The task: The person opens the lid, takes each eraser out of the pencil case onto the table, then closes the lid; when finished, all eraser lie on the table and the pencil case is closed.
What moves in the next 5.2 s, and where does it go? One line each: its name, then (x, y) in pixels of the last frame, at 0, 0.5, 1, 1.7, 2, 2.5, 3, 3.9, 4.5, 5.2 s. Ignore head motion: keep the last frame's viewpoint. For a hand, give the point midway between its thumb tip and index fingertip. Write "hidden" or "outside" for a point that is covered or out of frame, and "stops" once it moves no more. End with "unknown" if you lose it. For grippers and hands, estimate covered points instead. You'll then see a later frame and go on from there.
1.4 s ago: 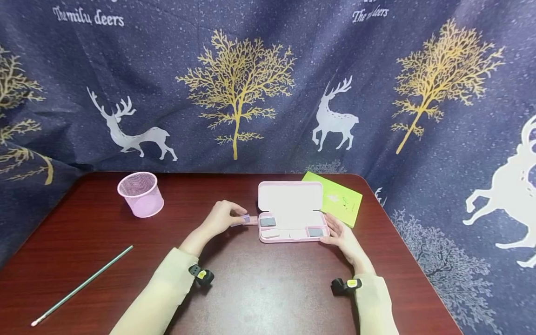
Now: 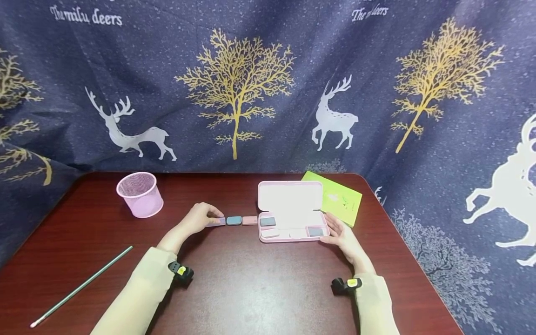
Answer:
left hand: (219, 219) (220, 222) (221, 221) (221, 219) (225, 215) (243, 208) (263, 216) (274, 220) stops

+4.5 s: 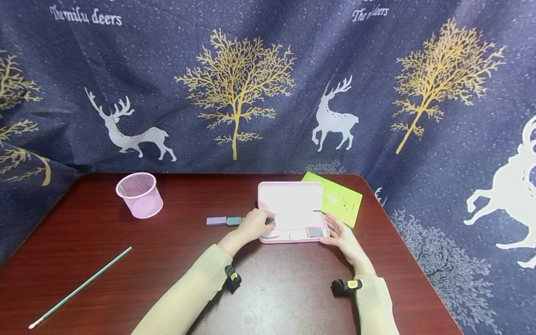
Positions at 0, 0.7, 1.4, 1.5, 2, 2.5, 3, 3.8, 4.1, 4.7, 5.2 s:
gray-green eraser: (270, 221) (270, 222) (271, 223) (271, 223) (271, 223) (271, 223) (271, 223) (266, 217) (256, 217) (228, 216) (207, 214)
left hand: (275, 221) (275, 221) (273, 221) (273, 221) (272, 221) (272, 221) (272, 222) (267, 215) (257, 216) (228, 213) (208, 211)

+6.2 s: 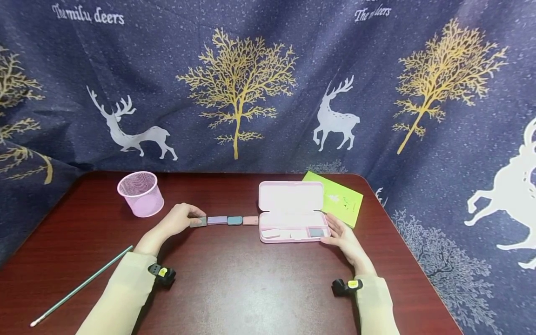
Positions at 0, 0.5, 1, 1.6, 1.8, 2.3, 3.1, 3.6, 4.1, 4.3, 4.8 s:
left hand: (201, 220) (202, 222) (203, 221) (202, 221) (202, 221) (202, 219) (216, 212) (245, 212) (276, 218) (288, 222) (311, 229)

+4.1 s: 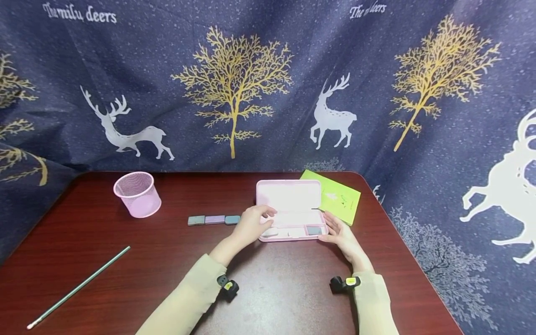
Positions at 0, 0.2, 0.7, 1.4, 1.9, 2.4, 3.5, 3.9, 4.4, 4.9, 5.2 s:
gray eraser: (313, 230) (313, 230) (313, 230) (317, 231) (319, 230) hidden (319, 231) (319, 231) (318, 225) (297, 221) (280, 218)
left hand: (274, 217) (285, 221) (308, 227) (316, 234) (317, 236) (316, 236) (316, 230) (317, 228) (317, 224) (298, 219) (280, 216)

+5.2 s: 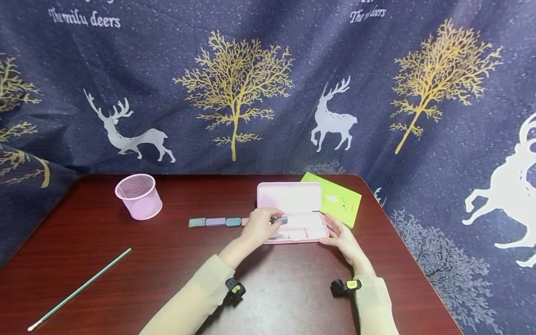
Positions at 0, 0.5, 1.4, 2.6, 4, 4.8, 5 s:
gray eraser: (281, 221) (259, 224) (251, 236) stops
left hand: (281, 218) (259, 221) (250, 235) (250, 235) (284, 231) (301, 237) (301, 238)

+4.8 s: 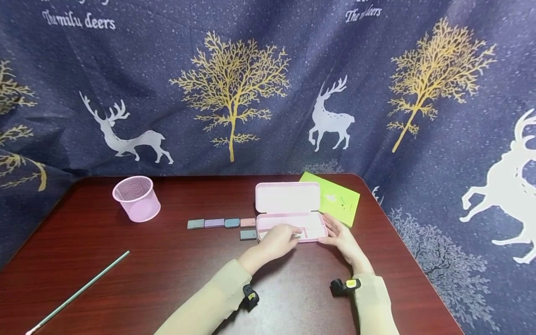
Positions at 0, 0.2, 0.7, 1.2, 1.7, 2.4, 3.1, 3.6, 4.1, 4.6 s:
small white eraser: (297, 234) (298, 235) (297, 234) (298, 234) (298, 234) (297, 233) (294, 232) (278, 230) (258, 229) (240, 230)
left hand: (299, 237) (300, 238) (299, 239) (298, 237) (296, 233) (299, 233) (297, 232) (282, 228) (257, 228) (239, 230)

